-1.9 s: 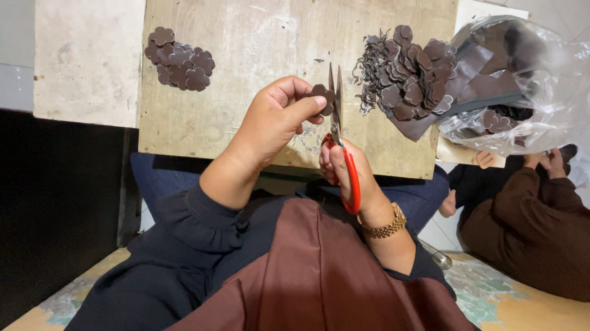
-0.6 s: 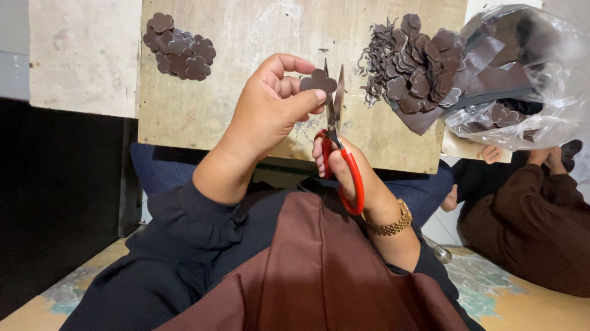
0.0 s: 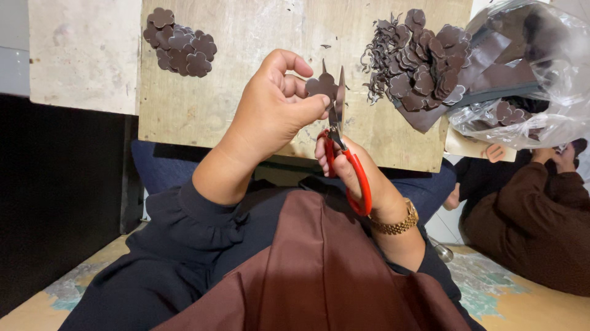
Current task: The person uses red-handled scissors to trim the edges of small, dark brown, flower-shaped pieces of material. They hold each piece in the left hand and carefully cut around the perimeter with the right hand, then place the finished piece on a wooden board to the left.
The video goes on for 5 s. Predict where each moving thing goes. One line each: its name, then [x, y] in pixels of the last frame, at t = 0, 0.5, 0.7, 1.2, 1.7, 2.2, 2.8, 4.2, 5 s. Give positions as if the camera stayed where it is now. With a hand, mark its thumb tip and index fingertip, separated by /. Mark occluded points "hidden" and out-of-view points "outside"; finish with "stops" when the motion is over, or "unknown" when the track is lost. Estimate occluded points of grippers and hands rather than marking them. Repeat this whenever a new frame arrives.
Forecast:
red-handled scissors: [336, 138] [337, 137] [336, 137] [339, 134] [380, 116] [395, 116] [394, 122] [444, 126] [443, 124]
brown flower-shaped piece: [322, 89] [322, 88] [320, 89] [325, 87] [309, 74] hidden hidden [177, 24] [177, 24]
left hand: [324, 99]/[310, 74] [325, 97]/[308, 77] [323, 98]/[306, 79] [318, 91]/[316, 78] [280, 55]/[315, 59] [214, 48]/[210, 48] [208, 22]/outside [414, 106]/[418, 30] [372, 35]/[379, 17]
right hand: [340, 159]/[319, 159] [340, 153]/[323, 159] [341, 157]/[323, 161] [346, 153]/[321, 156] [379, 125]/[359, 135] [395, 119]/[372, 127] [382, 120]/[368, 128] [431, 112]/[415, 122] [431, 108]/[414, 120]

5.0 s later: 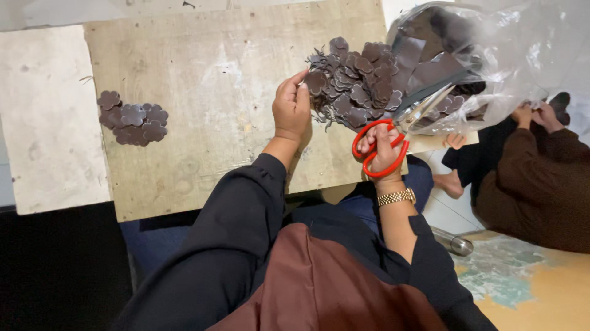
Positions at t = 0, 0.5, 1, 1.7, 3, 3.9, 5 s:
red-handled scissors: [399, 126] [398, 126] [356, 111] [357, 92] [333, 130] [303, 159] [298, 161]
brown flower-shaped piece: [315, 82] [266, 93] [270, 96] [284, 130] [273, 126] [261, 118] [270, 124]
left hand: [306, 71]/[308, 55] [270, 95]/[257, 80] [268, 118]/[257, 88] [277, 144]/[267, 134] [267, 135]/[264, 125] [256, 126]/[254, 123] [275, 130]/[263, 137]
right hand: [382, 115]/[373, 130] [384, 115]/[374, 129] [332, 117]/[324, 127] [309, 117]/[319, 114] [296, 153]/[309, 148] [305, 186]/[284, 167] [303, 180]/[279, 170]

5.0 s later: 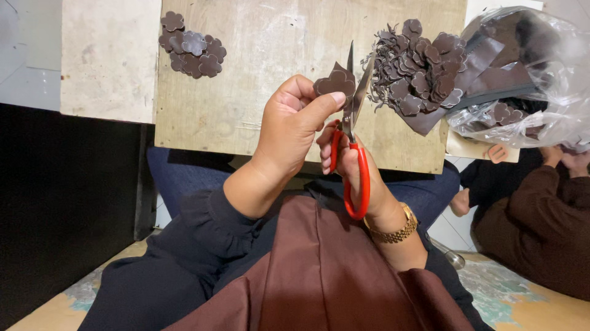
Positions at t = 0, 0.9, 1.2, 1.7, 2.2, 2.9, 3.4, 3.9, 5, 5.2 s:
brown flower-shaped piece: [336, 86] [336, 85] [335, 86] [331, 90] [331, 93] [331, 97] [328, 99] [323, 97] [328, 96] [329, 96]
left hand: [339, 94]/[323, 97] [337, 95]/[323, 100] [337, 98]/[323, 100] [329, 99]/[318, 98] [330, 101]/[317, 101] [330, 106]/[313, 107] [325, 102]/[310, 106] [321, 98]/[308, 102] [332, 102]/[317, 101] [332, 102]/[319, 101]
right hand: [353, 150]/[322, 137] [352, 148]/[328, 152] [350, 146]/[330, 155] [352, 156]/[327, 155] [353, 153]/[325, 155] [356, 157]/[324, 152] [353, 157]/[332, 162] stops

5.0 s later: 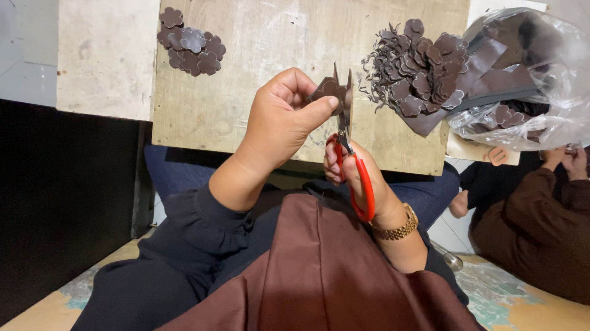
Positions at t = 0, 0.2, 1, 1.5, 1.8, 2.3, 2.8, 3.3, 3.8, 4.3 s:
brown flower-shaped piece: [329, 96] [330, 96] [330, 98] [329, 95] [326, 100] [325, 101] [326, 102] [328, 104] [332, 111] [329, 107]
left hand: [333, 102]/[318, 100] [333, 102]/[319, 100] [331, 102]/[319, 101] [328, 100]/[321, 94] [328, 106]/[321, 99] [328, 106]/[320, 101] [331, 108]/[323, 104] [331, 108]/[324, 104] stops
right hand: [349, 158]/[332, 164] [350, 159]/[331, 163] [353, 163]/[335, 166] [352, 161]/[333, 167] [349, 166]/[326, 167] [351, 164]/[329, 168] [347, 166]/[323, 166] [353, 165]/[327, 167] [355, 172]/[319, 163] [354, 171]/[318, 149]

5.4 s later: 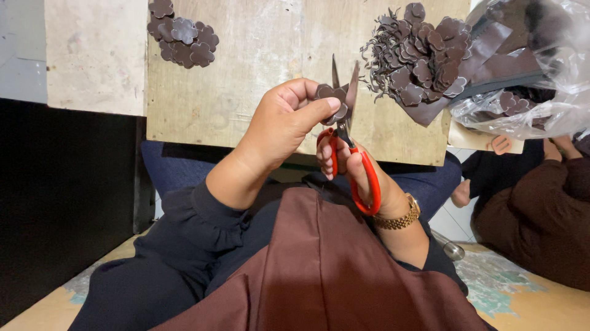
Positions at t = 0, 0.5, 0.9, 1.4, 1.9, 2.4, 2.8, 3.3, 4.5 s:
brown flower-shaped piece: [332, 103] [338, 105] [341, 103] [338, 101] [330, 99] [319, 94] [319, 96] [317, 96] [316, 92]
left hand: [332, 102]/[334, 99] [338, 102]/[338, 105] [341, 101]/[337, 108] [337, 102]/[339, 99] [327, 96]/[333, 97] [322, 89]/[325, 93] [326, 94]/[329, 96] [323, 94]/[323, 99] [324, 97]/[321, 88]
right hand: [358, 156]/[324, 156] [356, 151]/[324, 152] [351, 146]/[328, 147] [351, 145]/[331, 150] [347, 146]/[331, 155] [342, 146]/[331, 159] stops

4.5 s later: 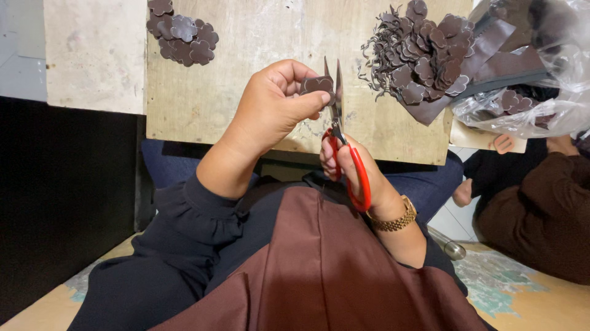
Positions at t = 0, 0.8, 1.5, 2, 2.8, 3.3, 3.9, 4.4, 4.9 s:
red-handled scissors: [337, 132] [352, 122] [362, 127] [378, 124] [359, 126] [355, 129] [350, 129] [347, 129] [345, 131]
brown flower-shaped piece: hidden [338, 80] [349, 81] [378, 73] [349, 77] [343, 77] [336, 75] [334, 80] [330, 80]
left hand: [325, 95]/[322, 86] [224, 166]/[207, 153] [279, 170]/[271, 170] [370, 97]/[376, 94] [347, 88]/[350, 94] [341, 85]/[340, 99] [336, 82]/[326, 100] [334, 87]/[326, 101] [330, 87]/[325, 101]
right hand: [342, 148]/[328, 158] [363, 141]/[340, 149] [372, 146]/[344, 151] [383, 144]/[353, 147] [363, 146]/[342, 152] [359, 148]/[341, 155] [354, 149]/[338, 155] stops

